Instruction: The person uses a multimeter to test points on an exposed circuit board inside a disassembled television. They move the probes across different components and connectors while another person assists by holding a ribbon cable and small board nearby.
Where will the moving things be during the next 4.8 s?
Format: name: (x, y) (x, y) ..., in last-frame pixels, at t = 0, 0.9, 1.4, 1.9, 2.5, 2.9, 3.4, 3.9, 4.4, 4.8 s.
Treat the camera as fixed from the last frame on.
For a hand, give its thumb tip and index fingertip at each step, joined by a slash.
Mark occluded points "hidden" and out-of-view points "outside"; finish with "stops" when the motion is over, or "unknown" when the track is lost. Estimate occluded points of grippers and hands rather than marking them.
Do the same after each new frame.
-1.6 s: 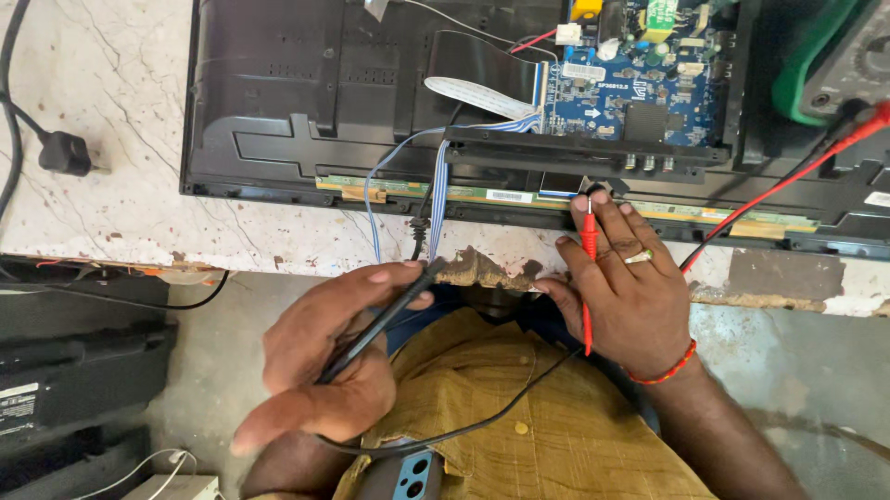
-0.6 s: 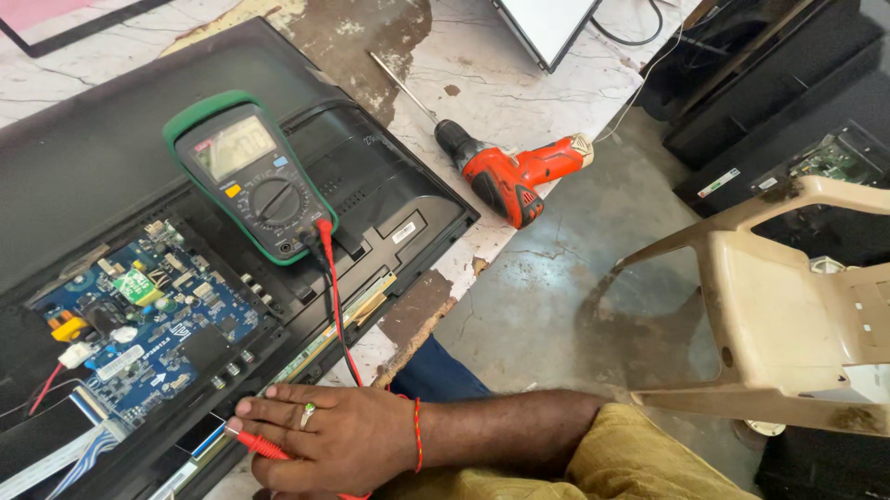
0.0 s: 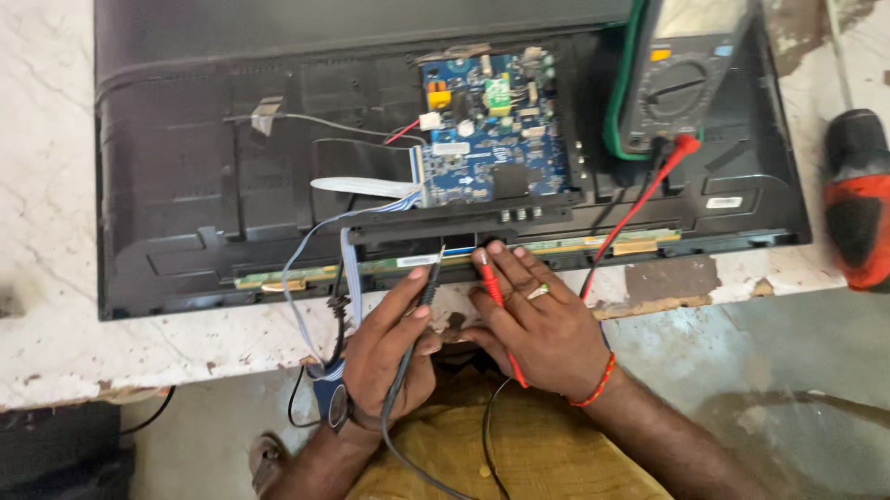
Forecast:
red multimeter probe: (494, 292) (497, 292) (538, 336) (487, 372) (499, 304) (506, 308) (510, 312) (528, 318) (588, 395) (508, 360)
black multimeter probe: (421, 308) (453, 283) (380, 412) (350, 396) (456, 298) (467, 280) (462, 270) (459, 268) (452, 283) (455, 285)
left hand: (426, 327)/(421, 308) (457, 303)/(458, 280) (379, 496)/(363, 424) (366, 422)/(346, 380) (483, 329)/(464, 297) (476, 311)/(481, 277) (472, 294)/(481, 266) (460, 281)/(462, 251) (466, 280)/(458, 249) (468, 281)/(459, 249)
right hand: (466, 333)/(480, 291) (470, 330)/(478, 283) (501, 384)/(492, 343) (466, 410)/(452, 383) (471, 333)/(474, 295) (472, 334)/(482, 298) (471, 338)/(484, 302) (499, 344)/(498, 312) (627, 358)/(547, 372) (533, 338)/(488, 347)

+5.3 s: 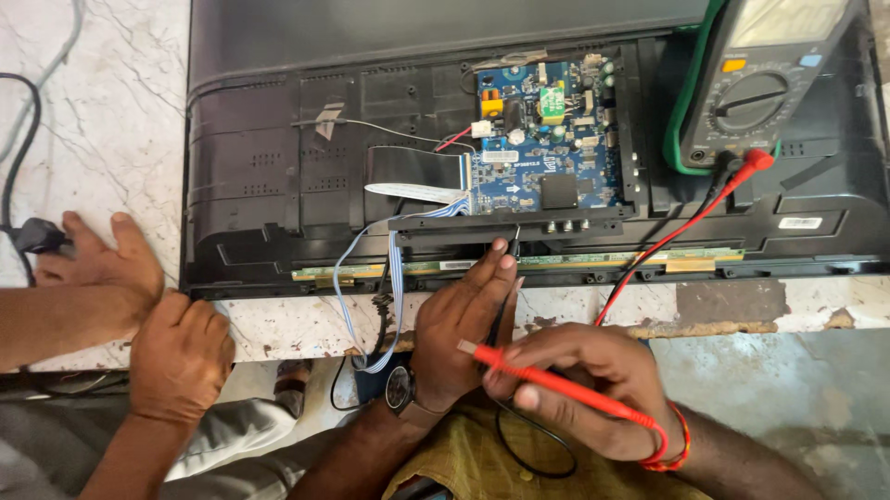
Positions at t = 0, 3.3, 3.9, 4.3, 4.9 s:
red multimeter probe: (549, 381) hidden (658, 159) (655, 212) (674, 187)
black multimeter probe: (506, 281) (523, 237) (517, 244) (512, 257) (513, 263)
left hand: (516, 297)/(508, 261) (527, 271)/(523, 240) (515, 279)/(515, 245) (510, 281)/(515, 253) (519, 283)/(515, 255)

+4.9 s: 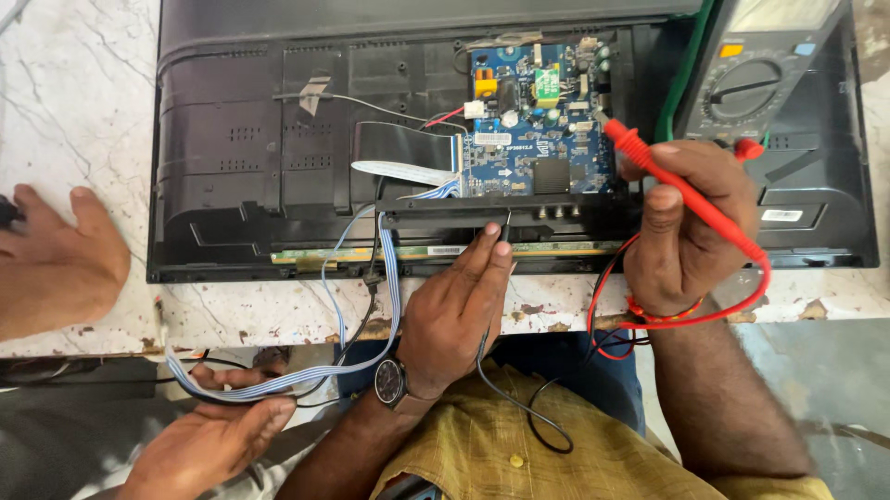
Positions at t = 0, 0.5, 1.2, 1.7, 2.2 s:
red multimeter probe: (665, 174) (640, 118) (635, 121) (622, 124) (617, 124)
right hand: (661, 188)/(666, 156) (615, 100)/(612, 115) (610, 104)/(611, 112) (594, 105)/(596, 114) (586, 107)/(594, 117)

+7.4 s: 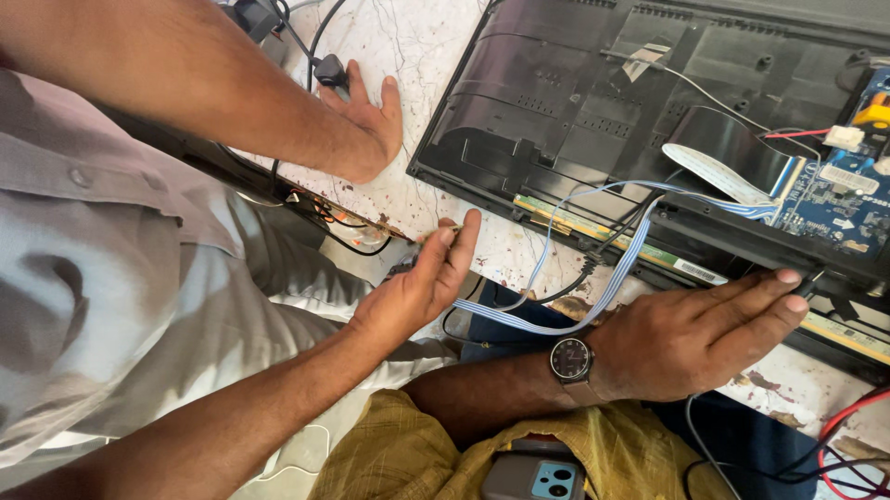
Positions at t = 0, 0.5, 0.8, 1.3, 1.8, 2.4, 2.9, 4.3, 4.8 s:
black multimeter probe: (798, 292) (800, 292) (800, 296) (792, 307) (791, 312) (790, 307) (794, 306) (793, 312) (790, 315)
left hand: (433, 246)/(431, 225) (425, 217)/(440, 231) (571, 257)/(601, 237) (759, 333)/(802, 303) (773, 338)/(805, 306) (766, 336)/(802, 306) (761, 336)/(807, 305) (768, 336)/(806, 307) (769, 339)/(799, 308)

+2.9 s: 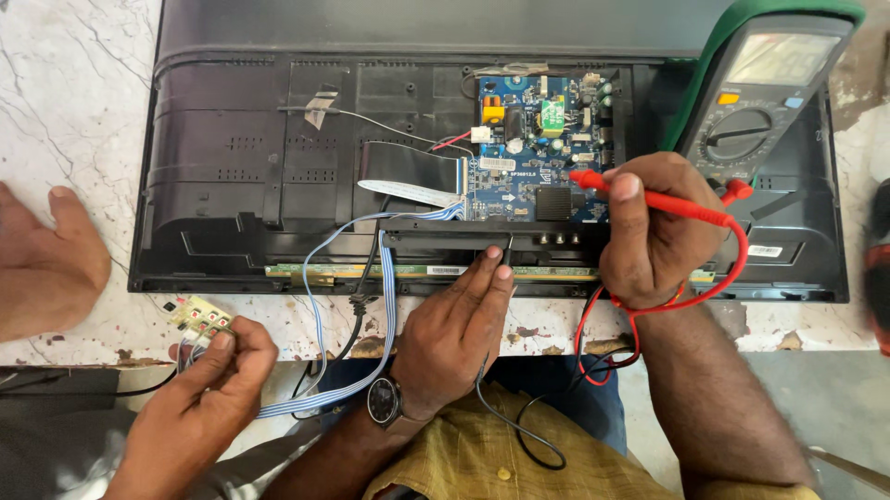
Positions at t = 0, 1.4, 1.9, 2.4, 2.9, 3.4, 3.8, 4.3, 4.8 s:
red multimeter probe: (648, 197) (647, 188) (641, 192) (639, 189) (642, 187) (653, 190) (636, 187) (631, 185) (624, 184)
right hand: (635, 177)/(624, 187) (632, 166)/(616, 184) (618, 171)/(607, 189) (618, 169)/(607, 191) (621, 167)/(611, 186) (635, 168)/(616, 179) (616, 163)/(602, 174) (608, 160)/(597, 173) (599, 160)/(594, 175)

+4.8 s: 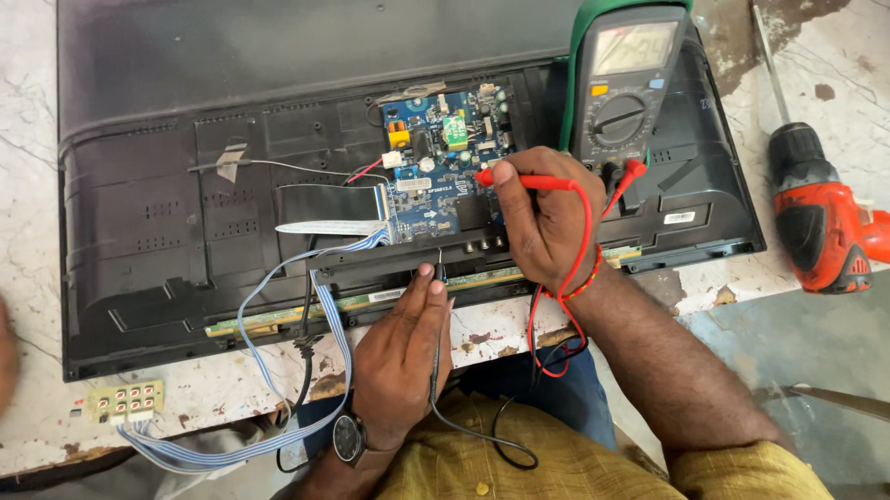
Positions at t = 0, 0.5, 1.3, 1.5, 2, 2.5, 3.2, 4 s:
red multimeter probe: (528, 181) (527, 179) (528, 182) (533, 185) (520, 187) (517, 188) stops
right hand: (500, 163)/(502, 177) (499, 164)/(502, 179) (501, 162)/(504, 177) (503, 163)/(503, 180) (491, 172)/(488, 179) (486, 171)/(484, 180) stops

